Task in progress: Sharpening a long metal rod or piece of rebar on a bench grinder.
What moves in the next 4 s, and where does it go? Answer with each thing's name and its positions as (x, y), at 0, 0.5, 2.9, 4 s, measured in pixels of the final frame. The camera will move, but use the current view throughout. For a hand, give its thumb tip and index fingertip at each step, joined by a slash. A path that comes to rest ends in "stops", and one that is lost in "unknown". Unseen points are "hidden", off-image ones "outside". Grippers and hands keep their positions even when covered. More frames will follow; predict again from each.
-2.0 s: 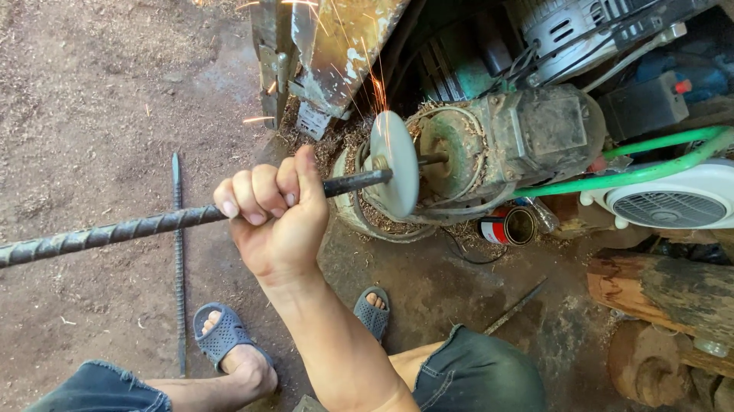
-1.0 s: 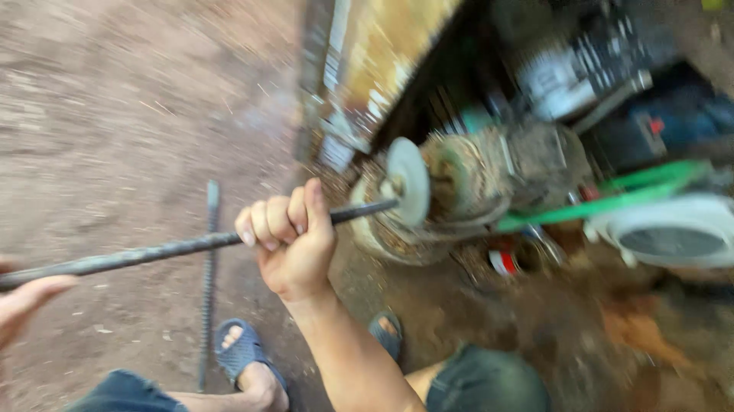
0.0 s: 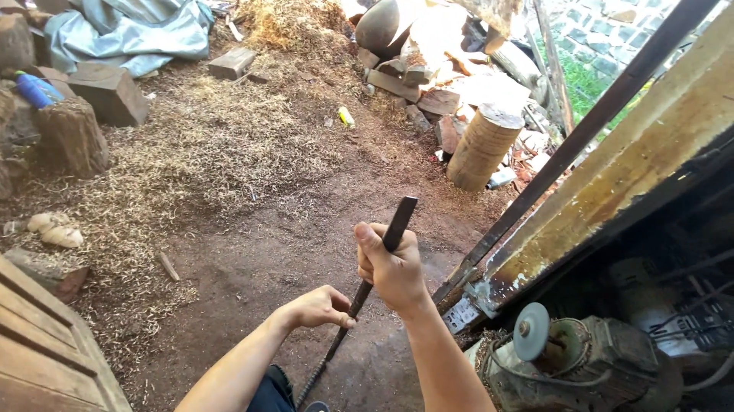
long steel rebar with flattened chisel tip: (362, 293) (382, 275) (334, 277) (333, 282)
left hand: (353, 327)/(355, 316) (331, 300)/(325, 302) (249, 264)/(243, 261) (286, 282)/(279, 267)
right hand: (366, 228)/(368, 262) (464, 218)/(445, 250) (486, 293)/(467, 311) (463, 297)/(434, 322)

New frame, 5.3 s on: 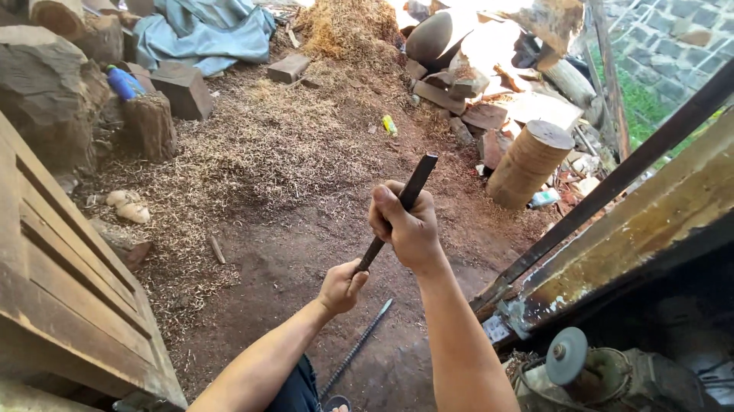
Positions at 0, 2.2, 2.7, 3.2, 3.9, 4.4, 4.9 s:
long steel rebar with flattened chisel tip: (374, 250) (422, 270) (417, 272) (377, 275) (445, 187) (473, 381) (489, 404)
right hand: (381, 189)/(380, 219) (521, 313)/(499, 325) (516, 314)/(496, 325) (515, 311)/(483, 324) (435, 325)/(471, 264) unknown

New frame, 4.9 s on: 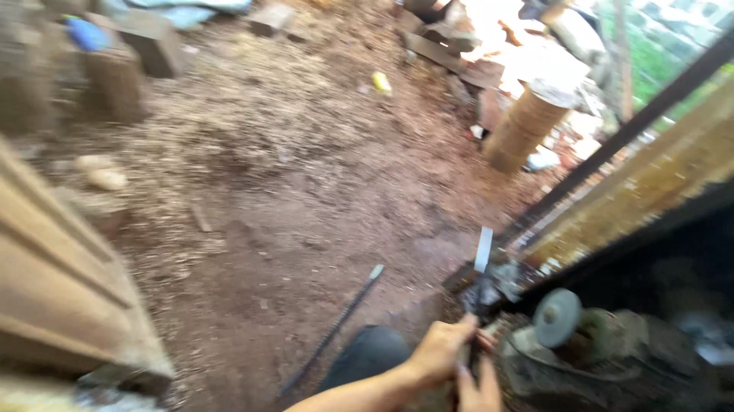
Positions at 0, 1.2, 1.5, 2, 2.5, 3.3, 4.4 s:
long steel rebar with flattened chisel tip: (473, 355) outside outside outside outside outside outside
left hand: (472, 319)/(489, 339) (515, 357)/(511, 380) (516, 354)/(513, 375) (515, 369)/(512, 386) (512, 384)/(511, 402) (512, 360)/(510, 376) (505, 386)/(505, 402)

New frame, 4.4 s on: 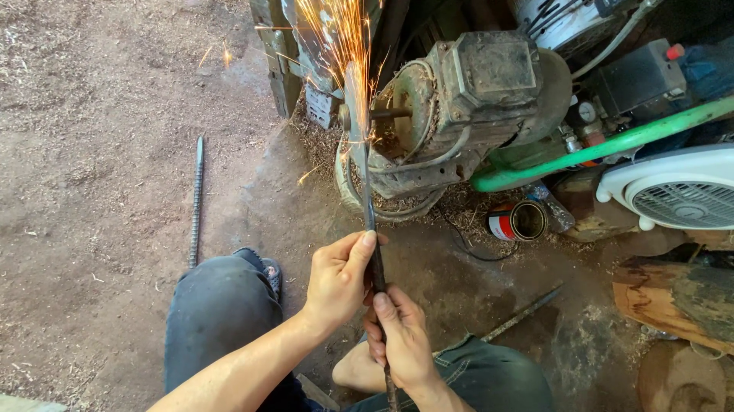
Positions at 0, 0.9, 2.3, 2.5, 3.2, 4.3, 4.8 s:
long steel rebar with flattened chisel tip: (383, 326) (382, 319) (378, 321) (387, 321) (390, 322) (401, 318) (395, 297)
left hand: (369, 236)/(383, 244) (367, 223)/(380, 234) (342, 256)/(405, 275) (344, 252)/(412, 271) (348, 257)/(415, 266) (391, 253)/(399, 258) (379, 200)/(395, 220)
right hand: (382, 294)/(367, 305) (379, 282)/(365, 294) (387, 328)/(391, 284) (388, 336)/(388, 300) (389, 335)/(398, 295) (413, 299)/(391, 296) (408, 256)/(385, 276)

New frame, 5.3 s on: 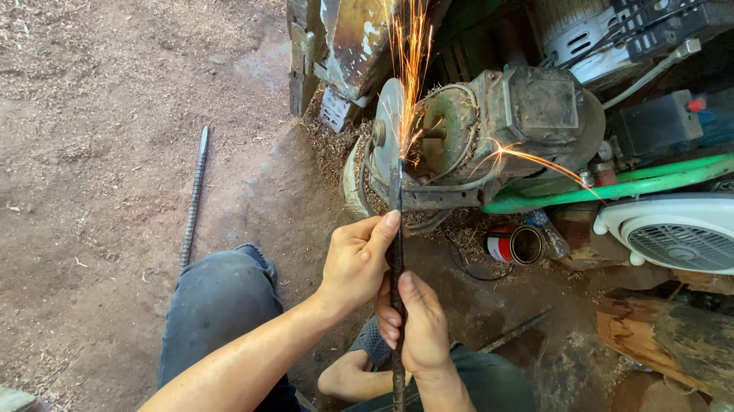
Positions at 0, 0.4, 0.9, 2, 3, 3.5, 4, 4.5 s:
long steel rebar with flattened chisel tip: (397, 320) (396, 322) (396, 325) (392, 362) (384, 352) (385, 354) (385, 328) (385, 321)
left hand: (393, 215)/(404, 240) (392, 220)/(404, 243) (392, 227)/(401, 249) (386, 288)/(408, 299) (367, 280)/(409, 290) (375, 270)/(416, 283) (380, 215)/(401, 253) (386, 211)/(402, 247)
right hand: (409, 274)/(386, 291) (409, 278)/(385, 296) (408, 284)/(384, 301) (391, 343)/(374, 344) (372, 345)/(384, 342) (384, 343)/(365, 318) (385, 281)/(369, 260) (391, 274)/(368, 277)

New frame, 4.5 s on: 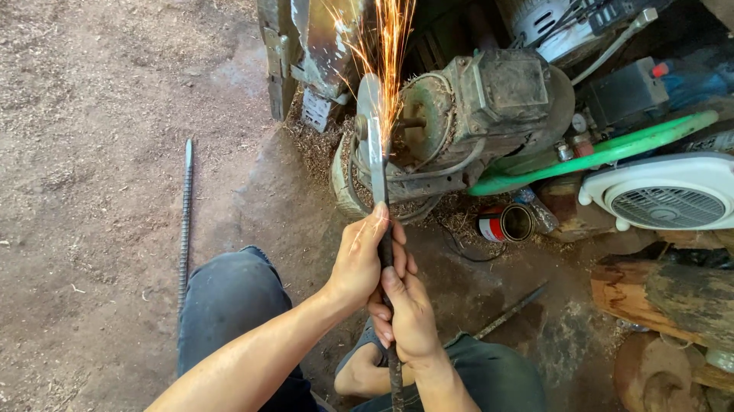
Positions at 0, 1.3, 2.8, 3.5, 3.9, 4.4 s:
left hand: (378, 206)/(399, 240) (380, 213)/(400, 246) (385, 208)/(402, 244) (385, 210)/(404, 246) (386, 212)/(407, 247) (391, 197)/(408, 234)
right hand: (391, 268)/(369, 273) (393, 273)/(370, 263) (401, 270)/(380, 253) (403, 273)/(379, 270) (404, 275)/(382, 286) (407, 258)/(385, 266)

